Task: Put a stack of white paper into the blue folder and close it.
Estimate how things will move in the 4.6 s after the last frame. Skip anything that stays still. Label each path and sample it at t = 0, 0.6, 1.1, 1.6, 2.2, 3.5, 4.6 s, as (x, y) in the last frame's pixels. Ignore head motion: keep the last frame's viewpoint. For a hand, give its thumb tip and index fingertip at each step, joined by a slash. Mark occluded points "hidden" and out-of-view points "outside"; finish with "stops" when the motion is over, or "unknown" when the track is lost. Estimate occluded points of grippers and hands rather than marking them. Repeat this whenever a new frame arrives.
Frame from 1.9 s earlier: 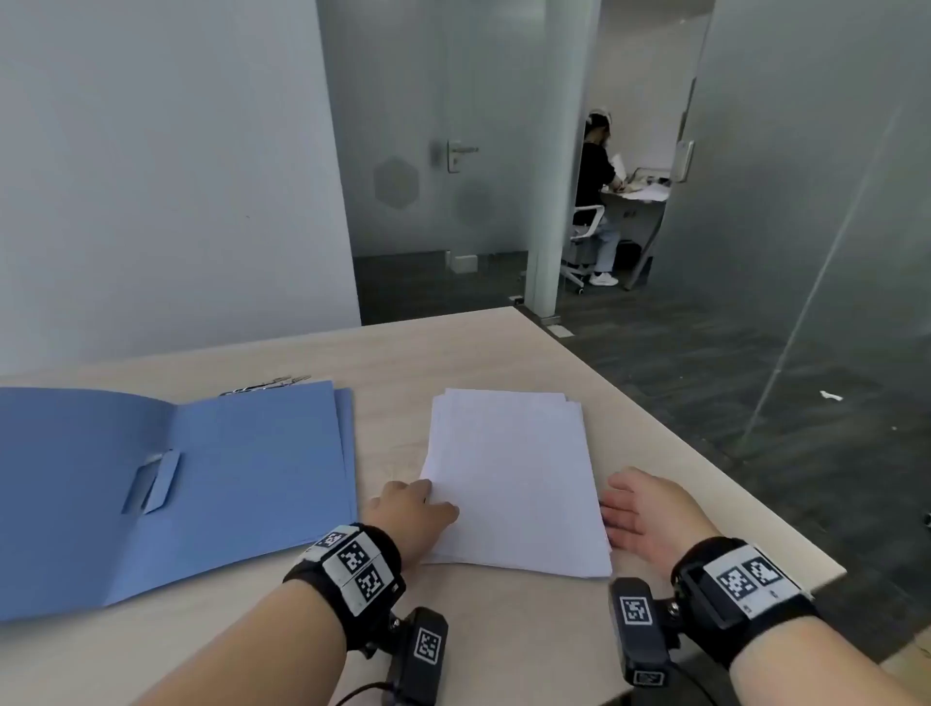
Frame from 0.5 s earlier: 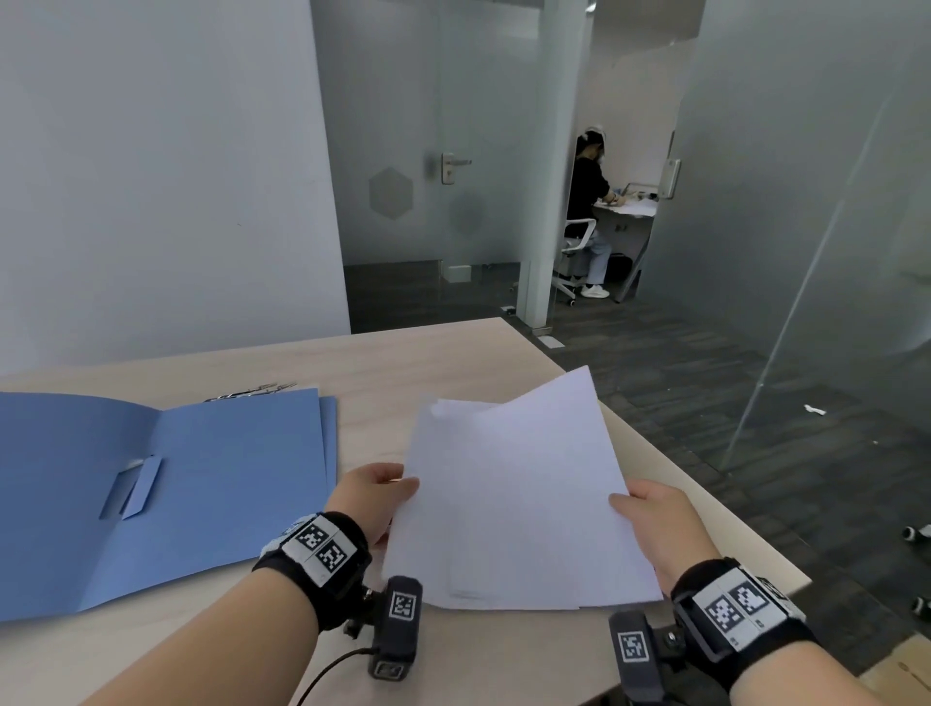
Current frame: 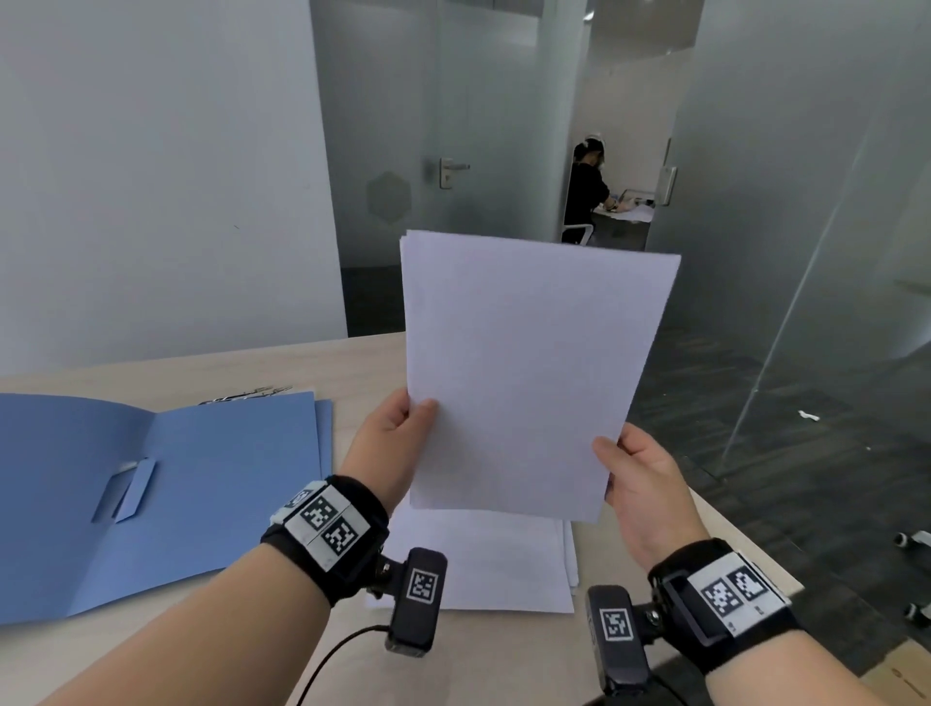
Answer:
blue folder: (128, 495) (128, 495) (128, 495) (128, 495) (125, 494) (225, 442) (262, 444)
thin stack of white paper: (524, 376) (473, 456) (278, 449) (226, 456) (209, 470) (250, 515) hidden
left hand: (430, 399)/(447, 397) (385, 444)/(405, 445) (125, 512)/(153, 519) outside (25, 586)/(30, 554) (103, 549)/(117, 550) (61, 525)/(57, 502)
right hand: (598, 443)/(580, 423) (542, 458)/(522, 447) (362, 488)/(336, 480) (296, 485)/(271, 478) (277, 493)/(257, 488) (277, 500)/(258, 503) (328, 480)/(297, 473)

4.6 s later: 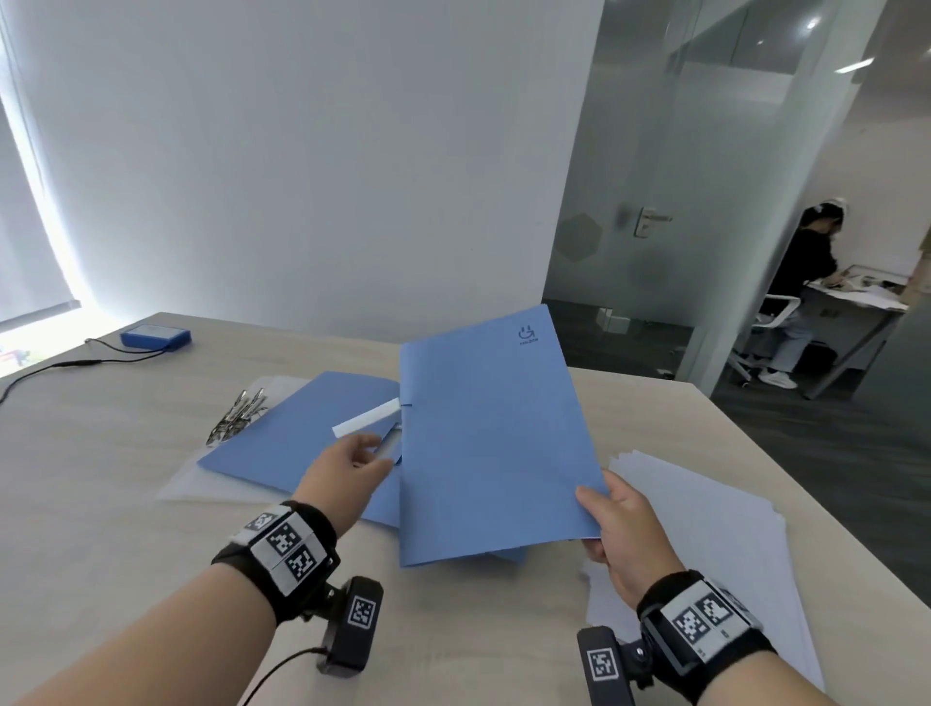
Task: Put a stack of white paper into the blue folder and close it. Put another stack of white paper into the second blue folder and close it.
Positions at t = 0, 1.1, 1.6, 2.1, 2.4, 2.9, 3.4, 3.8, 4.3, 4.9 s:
blue folder: (492, 440) (491, 461) (600, 417) (585, 402) (595, 410) stops
thin stack of white paper: hidden hidden hidden hidden hidden (688, 569) (688, 569) (703, 587) (746, 561) (759, 496)
left hand: (388, 458)/(380, 439) (431, 454)/(431, 437) (496, 472)/(500, 478) (484, 490)/(496, 495) (494, 484)/(503, 490) (612, 527)/(607, 511) (635, 574)/(607, 529) (629, 607)/(633, 578) (640, 520)/(618, 497) (698, 470)/(709, 482)
right hand: (579, 493)/(557, 478) (603, 513)/(586, 500) (686, 466)/(680, 446) (650, 423)/(641, 424) (691, 446)/(686, 449) (830, 599)/(812, 600) (831, 635)/(805, 634) (822, 630)/(814, 641) (867, 611)/(853, 628) (860, 559)/(848, 534)

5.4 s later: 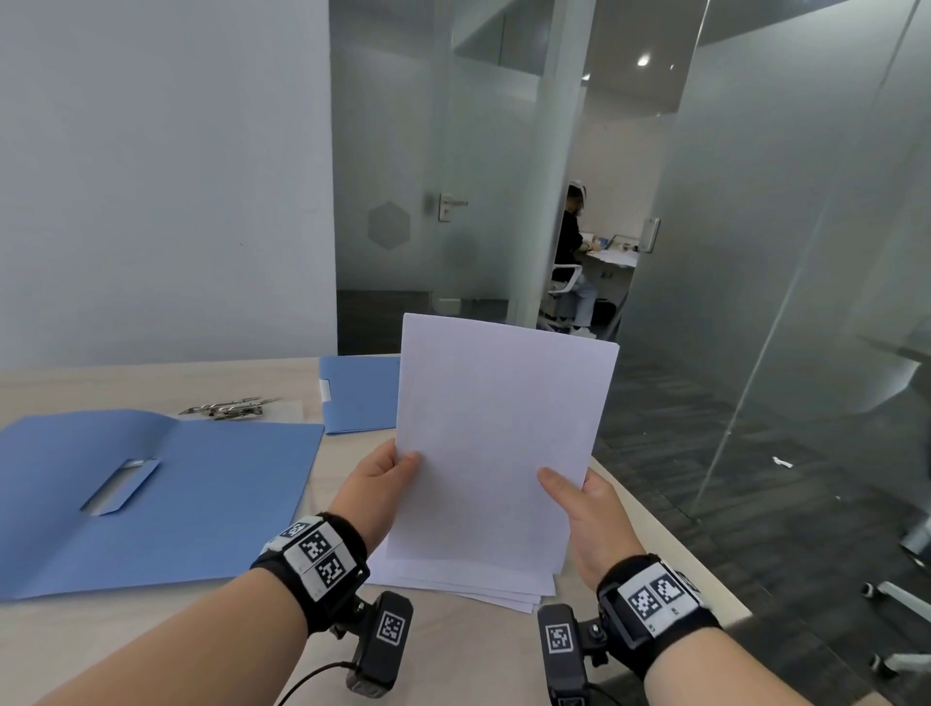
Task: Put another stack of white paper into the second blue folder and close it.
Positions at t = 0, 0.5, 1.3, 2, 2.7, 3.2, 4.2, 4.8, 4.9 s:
blue folder: (125, 495) (125, 495) (125, 495) (125, 495) (80, 505) (65, 525) (67, 526) (72, 516) (79, 508)
thin stack of white paper: (495, 444) (491, 439) (288, 463) (225, 473) (219, 493) (216, 506) (209, 511) stops
left hand: (413, 453)/(433, 446) (408, 475)/(425, 463) outside/(7, 552) outside outside/(2, 545) outside/(16, 577) outside/(18, 576) outside/(33, 579) outside/(45, 567)
right hand: (542, 470)/(532, 458) (532, 493)/(522, 476) (312, 508)/(301, 505) (242, 511)/(239, 512) (236, 531)/(232, 527) (232, 548)/(234, 546) (229, 547)/(223, 543) stops

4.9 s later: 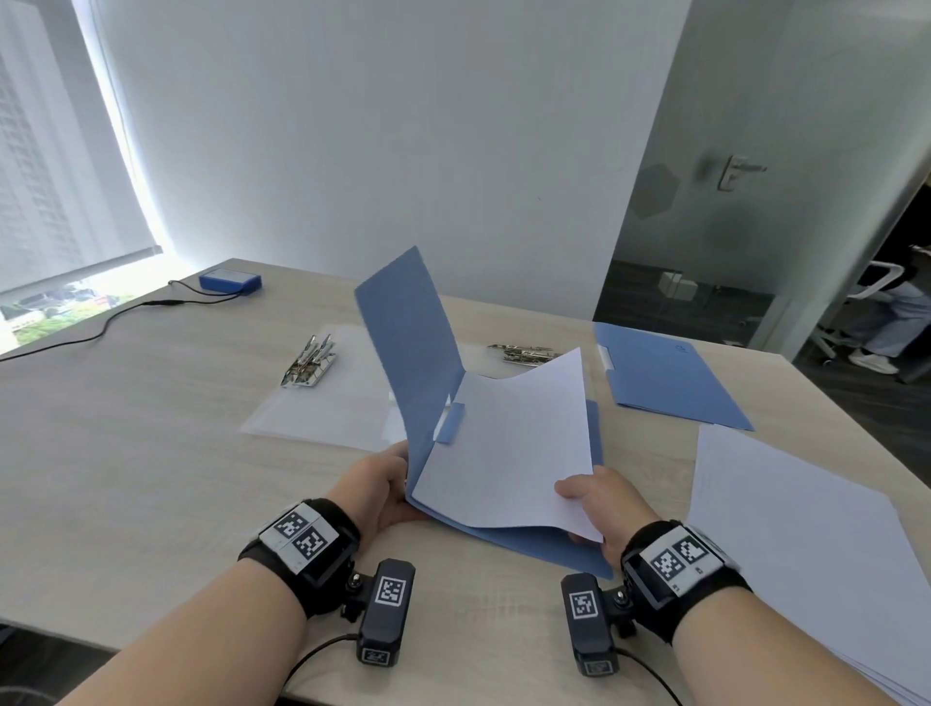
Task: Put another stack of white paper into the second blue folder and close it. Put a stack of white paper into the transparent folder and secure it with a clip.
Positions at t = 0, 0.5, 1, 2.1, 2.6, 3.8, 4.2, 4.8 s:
blue folder: (429, 405) (523, 450) (515, 465) (567, 455) (562, 457) (684, 358) (664, 374) (664, 374)
thin stack of white paper: (518, 447) (545, 528) hidden hidden hidden hidden hidden hidden
left hand: (409, 486)/(445, 450) (445, 472)/(443, 471) (428, 490)/(437, 451) (462, 421)/(447, 446) (500, 458)/(494, 434) (587, 450)/(603, 455) (586, 455)/(602, 458) (700, 531)/(706, 499)
right hand: (559, 490)/(559, 485) (565, 497)/(563, 493) (613, 458)/(581, 486) (697, 498)/(668, 464) (681, 506)/(655, 472) (732, 403)/(720, 391) (720, 400)/(715, 405) outside/(923, 570)

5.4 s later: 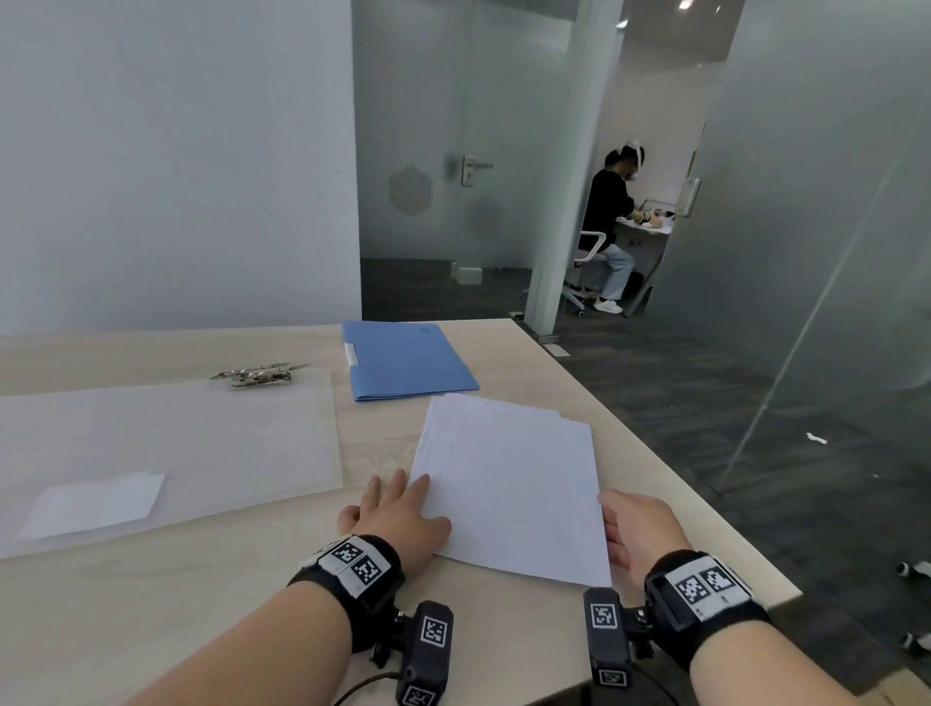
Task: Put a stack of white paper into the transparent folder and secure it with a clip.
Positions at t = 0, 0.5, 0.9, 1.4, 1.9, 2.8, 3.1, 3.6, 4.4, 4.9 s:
thin stack of white paper: (512, 485) (520, 493) (523, 494) (525, 493) (529, 493) (544, 418) (539, 416) (428, 428) (213, 445) (28, 528)
transparent folder with metal clips: (145, 454) (145, 454) (145, 454) (145, 454) (145, 454) (145, 454) (145, 454) (145, 454) (37, 551) (172, 458)
left hand: (436, 522)/(428, 471) (445, 525)/(435, 474) (446, 528)/(439, 475) (447, 532)/(440, 479) (442, 529)/(427, 478) (459, 425)/(478, 425) (447, 426)/(469, 433) (256, 461)/(255, 462) outside outside
right hand: (600, 508)/(583, 513) (596, 499)/(586, 508) (590, 499)/(584, 509) (587, 505)/(580, 513) (596, 512)/(586, 512) (597, 468)/(585, 454) (581, 466)/(571, 453) (478, 460)/(466, 459) (259, 476)/(247, 474) (125, 528)/(116, 532)

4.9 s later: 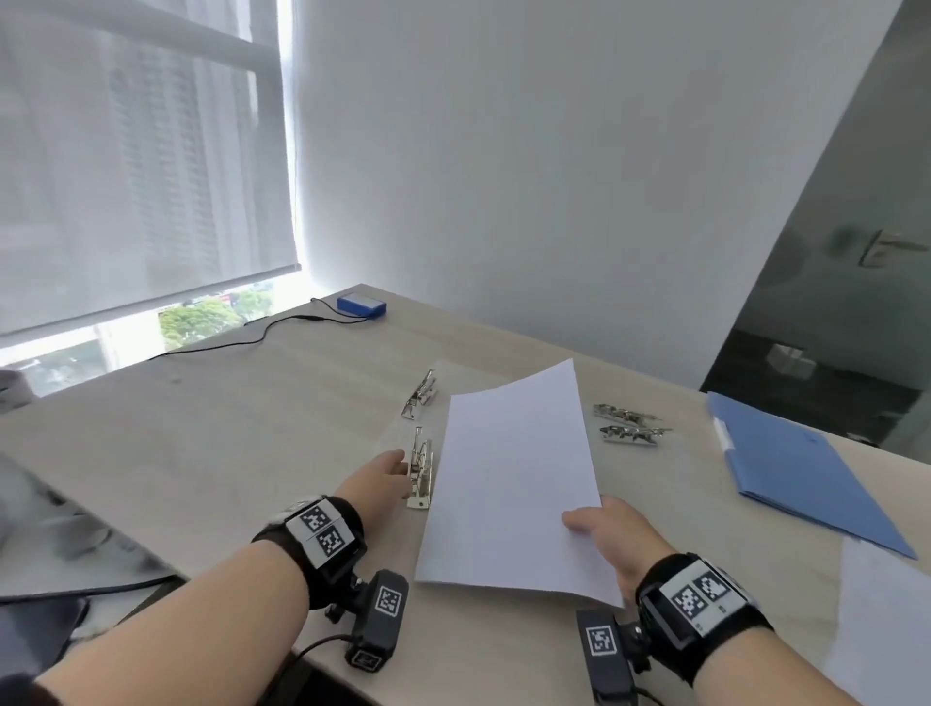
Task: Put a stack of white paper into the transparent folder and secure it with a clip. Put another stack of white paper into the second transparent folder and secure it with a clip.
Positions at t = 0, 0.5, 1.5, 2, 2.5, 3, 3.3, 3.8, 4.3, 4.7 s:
thin stack of white paper: (512, 483) (501, 500) (494, 499) stops
pile of white paper: (887, 626) (887, 626) (887, 626) (887, 626) (887, 626) (887, 626) (887, 626) (887, 626) (887, 626) outside
left hand: (403, 492)/(401, 456) (402, 490)/(399, 453) (401, 491)/(399, 455) (419, 436)/(415, 446) (415, 467)/(411, 456) (415, 493)/(403, 461) (408, 479)/(398, 456) (683, 563)/(698, 573) outside/(891, 672) outside
right hand: (568, 520)/(558, 518) (546, 501)/(538, 509) (574, 510)/(566, 501) (573, 509)/(559, 503) (574, 505)/(562, 502) (575, 504)/(562, 501) (588, 500)/(581, 507) (854, 617)/(824, 613) outside outside

